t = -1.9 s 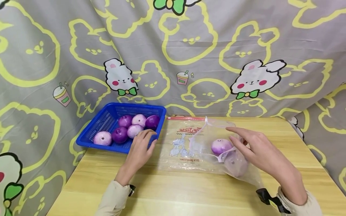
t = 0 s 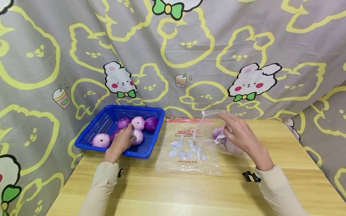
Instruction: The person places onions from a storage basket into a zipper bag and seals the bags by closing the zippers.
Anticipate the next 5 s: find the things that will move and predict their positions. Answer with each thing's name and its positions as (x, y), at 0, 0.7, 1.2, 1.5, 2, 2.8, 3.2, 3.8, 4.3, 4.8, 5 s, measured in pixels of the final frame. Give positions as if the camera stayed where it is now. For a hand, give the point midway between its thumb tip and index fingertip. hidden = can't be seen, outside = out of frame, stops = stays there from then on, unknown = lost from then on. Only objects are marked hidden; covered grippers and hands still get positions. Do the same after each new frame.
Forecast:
pale purple onion: (137, 137) (140, 129) (151, 126) (161, 125) (182, 128) (206, 133) (213, 135) (222, 142) stops
clear bag with pale pink zipper: (221, 134) (222, 135) (223, 135) (223, 135) (224, 135) stops
left hand: (133, 134) (139, 129) (150, 124) (159, 123) (184, 128) (208, 133) (211, 135) (202, 134) (184, 127) (165, 123) (159, 121)
right hand: (222, 121) (226, 123) (226, 123) (227, 123) (228, 123) stops

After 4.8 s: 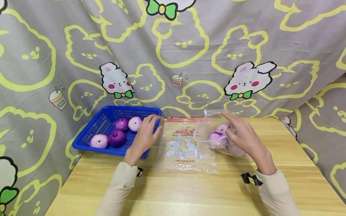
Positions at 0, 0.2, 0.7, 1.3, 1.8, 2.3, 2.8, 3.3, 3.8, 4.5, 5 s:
dark purple onion: (150, 124) (150, 124) (150, 124) (147, 127) (145, 130) (141, 128) (143, 120) (156, 114) (178, 119) (204, 126) (216, 126)
left hand: (161, 123) (156, 121) (148, 125) (147, 128) (146, 129) (141, 128) (144, 120) (157, 116) (178, 121) (205, 129) (217, 129)

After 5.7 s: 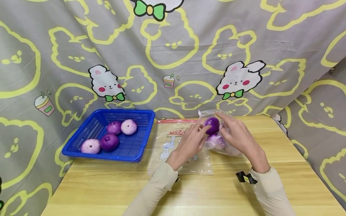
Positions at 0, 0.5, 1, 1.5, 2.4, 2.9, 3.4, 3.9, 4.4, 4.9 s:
pale purple onion: (129, 127) (129, 127) (129, 127) (129, 127) (129, 126) (138, 130) (139, 132) (134, 124) (147, 117) (174, 122)
left hand: (210, 132) (199, 130) (179, 126) (146, 120) (129, 128) (134, 132) (141, 134) (138, 125) (151, 119) (176, 125)

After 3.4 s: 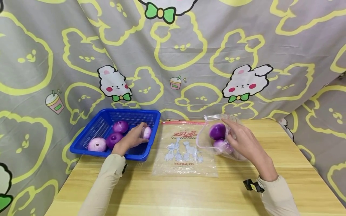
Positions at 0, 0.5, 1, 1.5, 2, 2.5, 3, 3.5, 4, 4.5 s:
pale purple onion: (222, 146) (222, 146) (222, 146) (222, 146) (222, 146) (227, 153) (232, 159) (237, 166) (259, 175) (273, 179)
dark purple onion: (218, 132) (218, 132) (218, 132) (218, 132) (218, 132) (227, 137) (236, 142) (246, 147) (262, 158) (272, 166)
pale purple onion: (145, 133) (141, 124) (155, 117) (182, 122) (208, 133) (227, 135) (232, 140) (222, 148) (244, 156) (254, 161)
clear bag with pale pink zipper: (223, 138) (224, 138) (226, 138) (228, 140) (230, 140) (232, 141) (233, 144) (234, 150) (251, 157) (259, 165)
left hand: (147, 134) (144, 125) (158, 119) (184, 126) (209, 137) (229, 138) (236, 138) (217, 129) (224, 134) (231, 140)
right hand: (226, 127) (227, 127) (230, 125) (233, 127) (233, 126) (233, 123) (236, 123) (246, 120) (259, 131) (237, 142)

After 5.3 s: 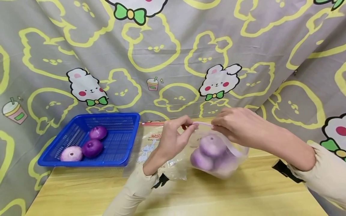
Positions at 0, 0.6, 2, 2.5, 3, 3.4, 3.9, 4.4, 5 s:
pale purple onion: (225, 165) (231, 154) (239, 153) (227, 151) (224, 153) (231, 150) (225, 155) (237, 142) (233, 128)
dark purple onion: hidden hidden (231, 142) (218, 142) (215, 144) (224, 137) (220, 145) (227, 136) hidden
pale purple onion: (212, 146) (213, 140) (219, 138) (209, 137) (206, 138) (212, 134) (209, 138) (217, 130) hidden
clear bag with pale pink zipper: (217, 151) (217, 145) (225, 144) (217, 142) (214, 144) (220, 140) (216, 144) (223, 135) (220, 137)
left hand: (198, 126) (189, 123) (188, 122) (183, 117) (180, 117) (179, 118) (178, 120) (178, 119) (163, 139)
right hand: (219, 131) (233, 128) (261, 129) (257, 132) (246, 130) (255, 125) (247, 133) (260, 114) (242, 110)

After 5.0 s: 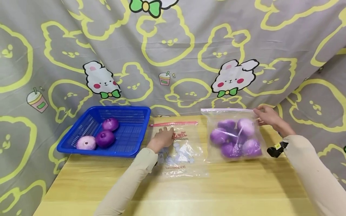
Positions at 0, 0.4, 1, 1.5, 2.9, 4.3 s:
pale purple onion: (246, 127) (239, 121) stops
printed clear bag with red zipper: (178, 149) (178, 154) (176, 161) (168, 157) (158, 144) (151, 144)
left hand: (173, 134) (166, 132) (168, 129) (176, 121) (159, 125) (158, 141)
right hand: (257, 109) (247, 107) (204, 124) (201, 126) (217, 112) (184, 125)

